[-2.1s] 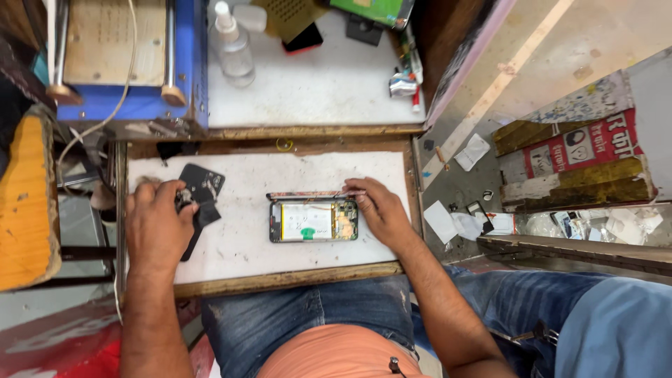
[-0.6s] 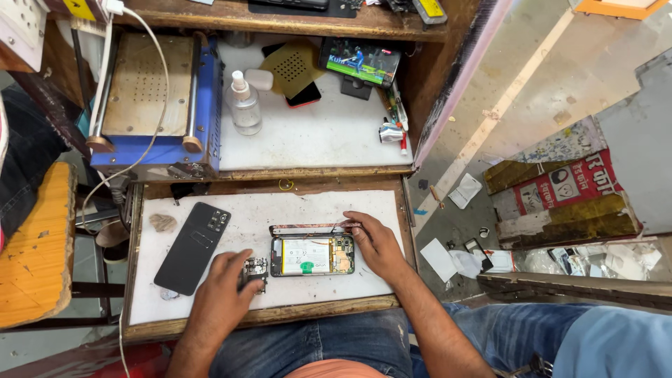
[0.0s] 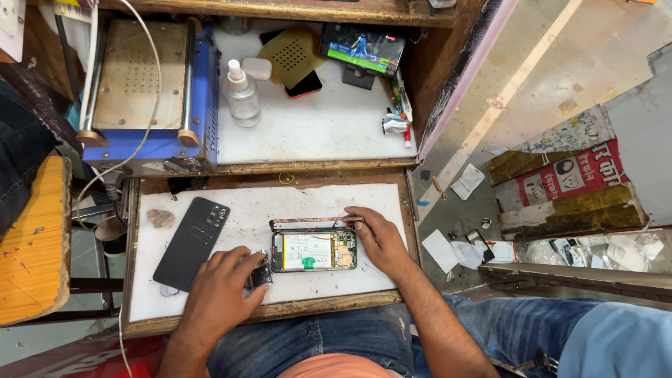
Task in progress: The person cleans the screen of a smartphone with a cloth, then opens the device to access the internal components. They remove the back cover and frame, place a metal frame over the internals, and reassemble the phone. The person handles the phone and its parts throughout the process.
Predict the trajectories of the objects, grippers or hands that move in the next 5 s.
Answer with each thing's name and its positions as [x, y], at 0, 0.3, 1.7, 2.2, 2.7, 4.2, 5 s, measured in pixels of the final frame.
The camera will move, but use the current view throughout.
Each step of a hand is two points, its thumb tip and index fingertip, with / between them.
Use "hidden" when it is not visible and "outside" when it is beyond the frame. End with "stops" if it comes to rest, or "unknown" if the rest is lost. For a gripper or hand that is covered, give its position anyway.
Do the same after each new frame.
thin phone frame: [312, 223] [312, 222] [311, 221] [313, 221] [313, 221] [314, 248] [315, 250]
small black motherboard cover: [259, 274] [290, 273] [338, 247] [338, 247] [338, 247] hidden hidden
left hand: [264, 290]/[260, 252] [298, 289]/[292, 257] [375, 307]/[380, 270] unknown
right hand: [356, 223]/[349, 209] [357, 221]/[350, 207] [359, 221]/[350, 209] [359, 220]/[351, 209] [359, 222]/[351, 210] [346, 269]/[341, 235] [344, 276]/[340, 235]

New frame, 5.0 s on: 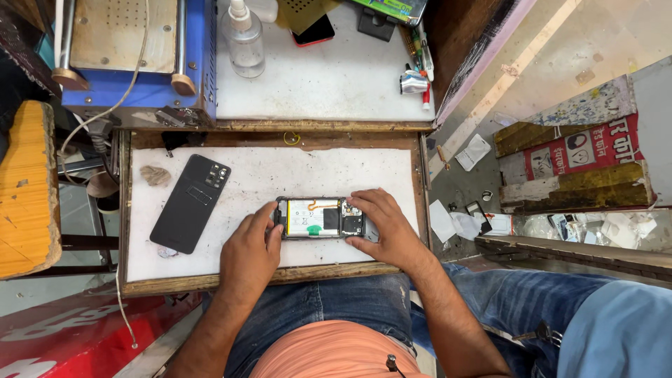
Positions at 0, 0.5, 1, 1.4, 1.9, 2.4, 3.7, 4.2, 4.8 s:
opened smartphone: [320, 217] [323, 217] [321, 217] [324, 217] [305, 223] [320, 225] [325, 221] [312, 195] [323, 207]
left hand: [280, 229]/[273, 203] [283, 217]/[277, 191] [286, 223]/[271, 190] [295, 219]/[288, 193] [282, 218]/[277, 201] [315, 224]/[309, 208] [308, 231]/[303, 218] [244, 210]/[234, 184] [25, 229]/[66, 196]
right hand: [349, 243]/[348, 201] [346, 243]/[346, 198] [346, 244]/[341, 197] [344, 248]/[343, 196] [340, 217]/[334, 212] [321, 220]/[319, 204] [345, 210]/[337, 207] [347, 215]/[348, 209] [359, 235]/[353, 227]

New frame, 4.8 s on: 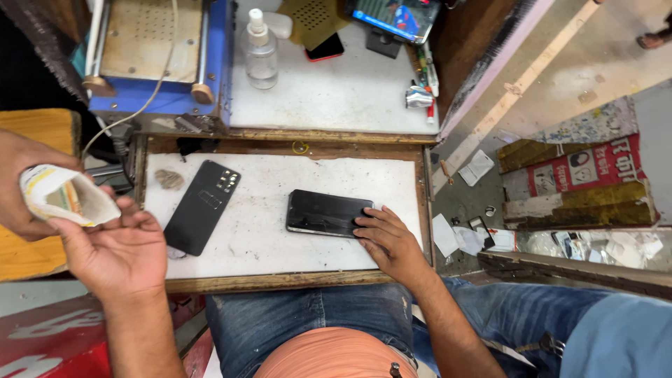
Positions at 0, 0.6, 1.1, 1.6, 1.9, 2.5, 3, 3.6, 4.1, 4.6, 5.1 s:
white and yellow paper packet: [69, 196] [278, 202] [283, 242] [294, 271] [299, 282] [197, 240] [224, 240] [227, 232] [304, 235] [323, 210] hidden
folded banknotes: hidden hidden hidden hidden hidden [347, 174] [338, 50] outside outside stops
left hand: [46, 225]/[85, 195] [298, 246]/[305, 238] [300, 273]/[275, 212] [324, 303]/[277, 210] [327, 307]/[308, 228] [218, 241]/[177, 192] [253, 240]/[216, 204] [251, 236]/[218, 201] [302, 262]/[293, 223] [270, 224]/[271, 211] outside
right hand: [363, 243]/[357, 234] [325, 238]/[322, 222] [340, 236]/[337, 226] [336, 249]/[313, 246] [337, 253]/[311, 249] [375, 194]/[375, 194] [366, 55]/[368, 57] outside [328, 222]/[319, 193] [366, 222]/[366, 205] [379, 200]/[378, 189]

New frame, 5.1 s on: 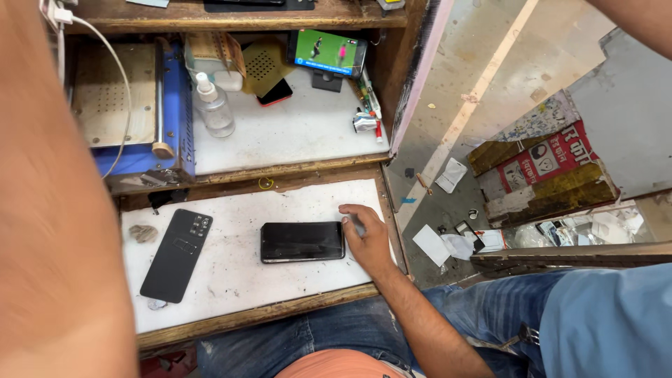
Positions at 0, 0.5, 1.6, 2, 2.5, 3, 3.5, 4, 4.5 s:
opened smartphone: [302, 242] [300, 242] [292, 239] [288, 238] [294, 240] [310, 240] [305, 241] [309, 238] [282, 249]
left hand: [81, 24]/[88, 15] [195, 75]/[195, 84] [279, 243]/[251, 216] [298, 240]/[277, 227] [317, 241]/[297, 220] [330, 246]/[307, 206] [334, 246]/[278, 206] [337, 250]/[289, 210] [315, 266]/[288, 224]
right hand: [345, 219]/[343, 209] [318, 253]/[319, 221] [324, 240]/[321, 229] [313, 253]/[307, 234] [317, 241]/[308, 228] [322, 241]/[313, 229] [323, 238]/[313, 226] [322, 240]/[316, 225] [268, 265]/[258, 224]

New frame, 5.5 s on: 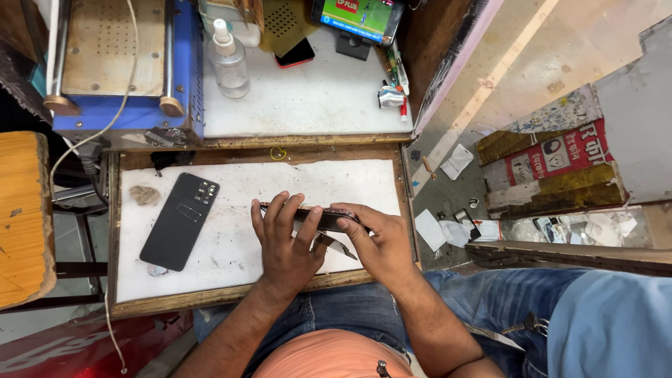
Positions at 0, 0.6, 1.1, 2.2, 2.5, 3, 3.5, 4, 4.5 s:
opened smartphone: [313, 218] [310, 208] [278, 201] [283, 207] [283, 206] [286, 205] [326, 210] [324, 210] [330, 207]
left hand: [328, 230]/[318, 209] [327, 236]/[290, 198] [257, 207]/[265, 189] [269, 212]/[279, 189] [273, 214]/[280, 191] [278, 217]/[286, 197] [306, 216]/[301, 199] [305, 195]/[300, 195] [312, 197]/[301, 182]
right hand: [338, 221]/[334, 205] [332, 209]/[328, 193] [306, 223]/[310, 204] [305, 214]/[310, 199] [306, 207]/[309, 199] [304, 199]/[307, 187] [339, 173]/[312, 176] [341, 182]/[315, 183] [355, 173]/[323, 175]

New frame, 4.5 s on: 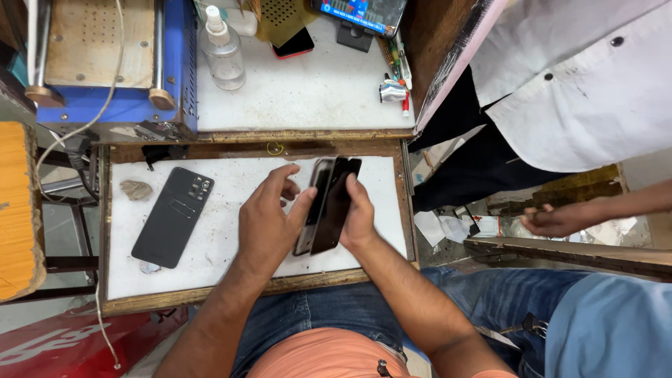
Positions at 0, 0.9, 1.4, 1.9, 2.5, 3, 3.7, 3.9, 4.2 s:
opened smartphone: [328, 205] [336, 192] [297, 207] [261, 188] [260, 192] [258, 199] [288, 210] [297, 209] [299, 211]
left hand: [309, 195]/[298, 179] [301, 222]/[294, 215] [290, 199]/[298, 194] [242, 195]/[246, 174] [233, 199]/[238, 172] [231, 204]/[237, 181] [269, 214]/[279, 198] [287, 214]/[293, 200] [290, 213]/[270, 177]
right hand: [355, 171]/[322, 172] [362, 165]/[337, 163] [320, 189]/[303, 165] [297, 213]/[291, 205] [299, 228]/[298, 215] [325, 224]/[326, 216] [315, 212]/[315, 205] [322, 209]/[316, 205] [327, 206]/[316, 204]

